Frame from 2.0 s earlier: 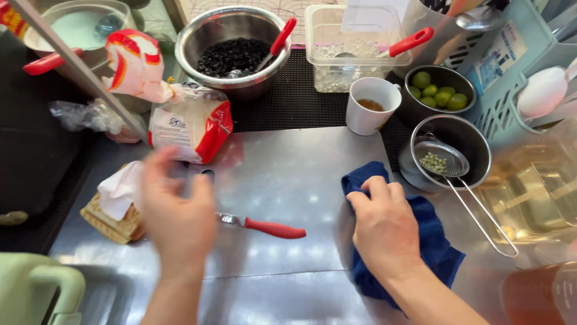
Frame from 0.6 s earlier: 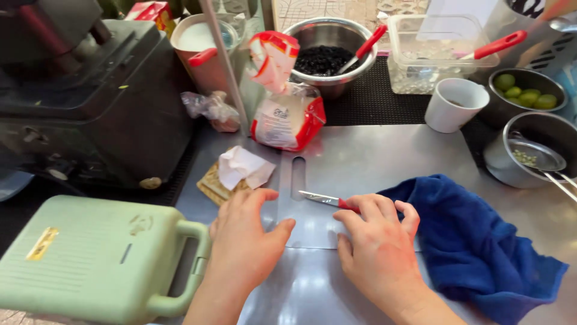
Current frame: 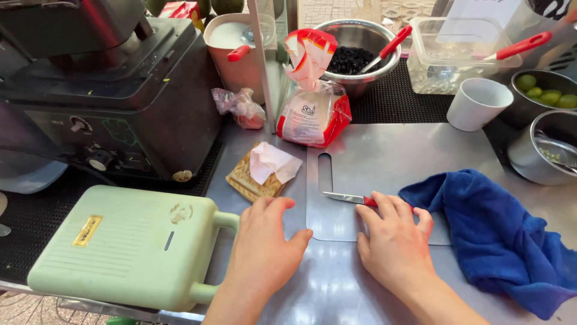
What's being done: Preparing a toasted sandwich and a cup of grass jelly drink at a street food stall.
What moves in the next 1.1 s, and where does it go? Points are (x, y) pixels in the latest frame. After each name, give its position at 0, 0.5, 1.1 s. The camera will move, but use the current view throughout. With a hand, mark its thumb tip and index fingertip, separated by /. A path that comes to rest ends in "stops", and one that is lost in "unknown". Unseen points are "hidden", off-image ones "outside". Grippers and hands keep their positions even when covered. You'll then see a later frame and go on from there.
left hand: (309, 235)/(290, 200) (305, 239)/(288, 201) (223, 255)/(226, 246)
right hand: (363, 237)/(359, 204) (330, 246)/(327, 223) outside/(267, 308)

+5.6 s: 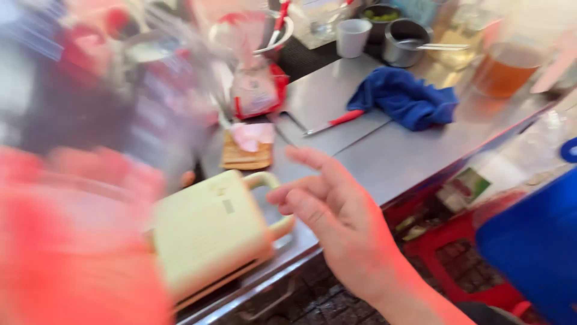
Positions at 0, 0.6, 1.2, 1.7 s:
blue cloth: (406, 97) (406, 97) (405, 103) (422, 93)
clear plastic cup: hidden (351, 139) (289, 87) (302, 85)
right hand: (297, 195)/(293, 157) (396, 177)/(402, 106) (375, 127)/(377, 121) (365, 82)/(376, 88)

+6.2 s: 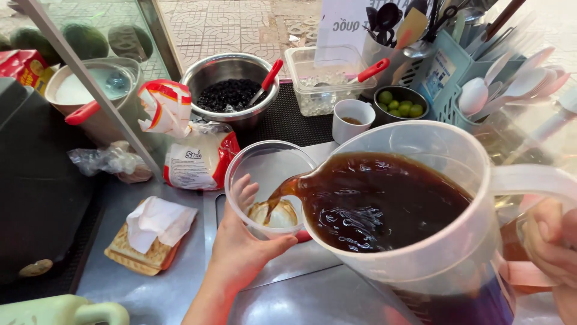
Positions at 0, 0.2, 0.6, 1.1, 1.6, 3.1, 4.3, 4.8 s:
clear plastic cup: (272, 191) (265, 188) (261, 185) (263, 186) (265, 184) (251, 187) (280, 175) (281, 175)
clear pitcher of dark tea: (419, 221) (398, 218) (389, 213) (387, 215) (390, 219) hidden hidden hidden
left hand: (292, 240)/(246, 176) (282, 240)/(243, 173) (276, 233)/(244, 168) (230, 232)/(241, 187) (232, 211)/(237, 188) (271, 228)/(218, 157) (297, 216)/(247, 148) (306, 210)/(247, 149)
right hand: (542, 232)/(550, 244) (555, 198)/(532, 231) (525, 174)/(507, 216) (524, 179)/(504, 218) (518, 182)/(501, 211) unknown

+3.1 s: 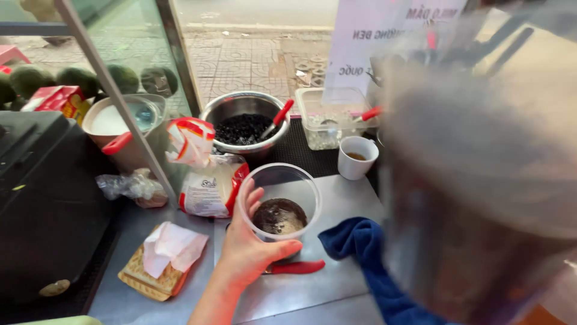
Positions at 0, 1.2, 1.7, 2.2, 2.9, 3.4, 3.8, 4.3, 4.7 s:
clear plastic cup: (279, 208) (307, 197) (308, 198) (267, 207) (106, 191) (106, 180) (115, 188) (123, 186) (126, 163)
red-handled sugar spoon: (126, 135) (126, 135) (126, 135) (126, 135) (140, 109) (148, 95) (130, 96) (119, 109) (119, 100)
left hand: (297, 247)/(250, 178) (323, 238)/(276, 171) (332, 233)/(277, 172) (294, 230)/(229, 181) (131, 203)/(58, 171) (134, 201)/(66, 167) (144, 205)/(79, 172) (153, 198)/(86, 169) (164, 169)/(92, 148)

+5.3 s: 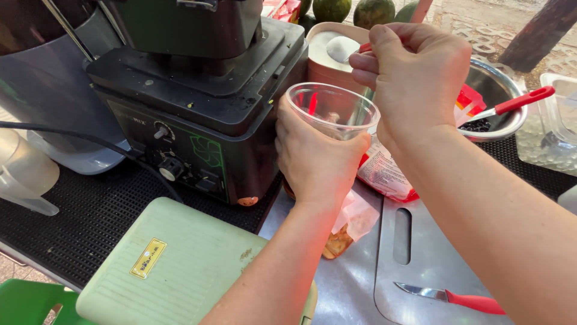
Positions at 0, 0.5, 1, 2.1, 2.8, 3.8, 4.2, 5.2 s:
clear plastic cup: (331, 119) (332, 116) (336, 113) (341, 112) (340, 114) (427, 160) outside outside
red-handled sugar spoon: (361, 50) (381, 70) (379, 138) (373, 41) (383, 137) (349, 65) stops
left hand: (370, 132)/(291, 91) (373, 131)/(294, 93) (374, 130)/(302, 93) (379, 126)/(302, 87) (380, 130)/(308, 92) (480, 202)/(373, 123) outside/(553, 147) outside/(549, 129)
right hand: (380, 25)/(372, 32) (432, 49)/(413, 57) (426, 224)/(411, 189) (390, 25)/(383, 31) (445, 212)/(433, 181) outside outside outside

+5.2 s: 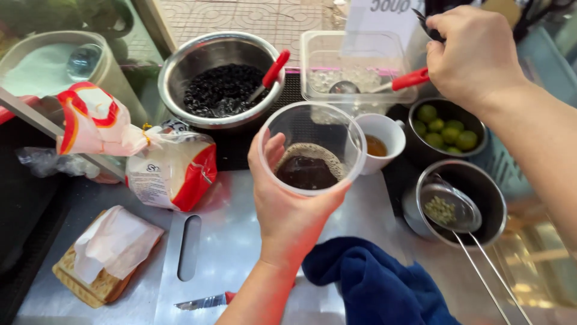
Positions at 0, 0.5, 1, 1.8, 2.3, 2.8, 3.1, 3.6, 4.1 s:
clear plastic cup: (311, 152) (317, 146) (306, 157) (292, 204) (294, 214) (291, 210) (293, 215) (278, 234) (291, 219)
metal stirring spoon: (426, 23) (430, 4) (442, 47) (296, 202) (292, 223) (291, 230) (290, 233) (279, 248) (283, 242)
left hand: (349, 181)/(266, 127) (352, 177)/(268, 123) (343, 192)/(259, 131) (331, 246)/(255, 166) (321, 284)/(260, 168) (324, 280)/(265, 174) (324, 281)/(263, 186) (321, 286)/(249, 203) (313, 278)/(238, 221)
right hand: (437, 40)/(434, 26) (415, 32)/(419, 24) (374, 50)/(359, 50) (332, 192)/(339, 188) (295, 212)/(298, 203) (298, 228)/(301, 221) (286, 229)/(292, 219) (275, 229)/(273, 221) (276, 217)/(265, 210)

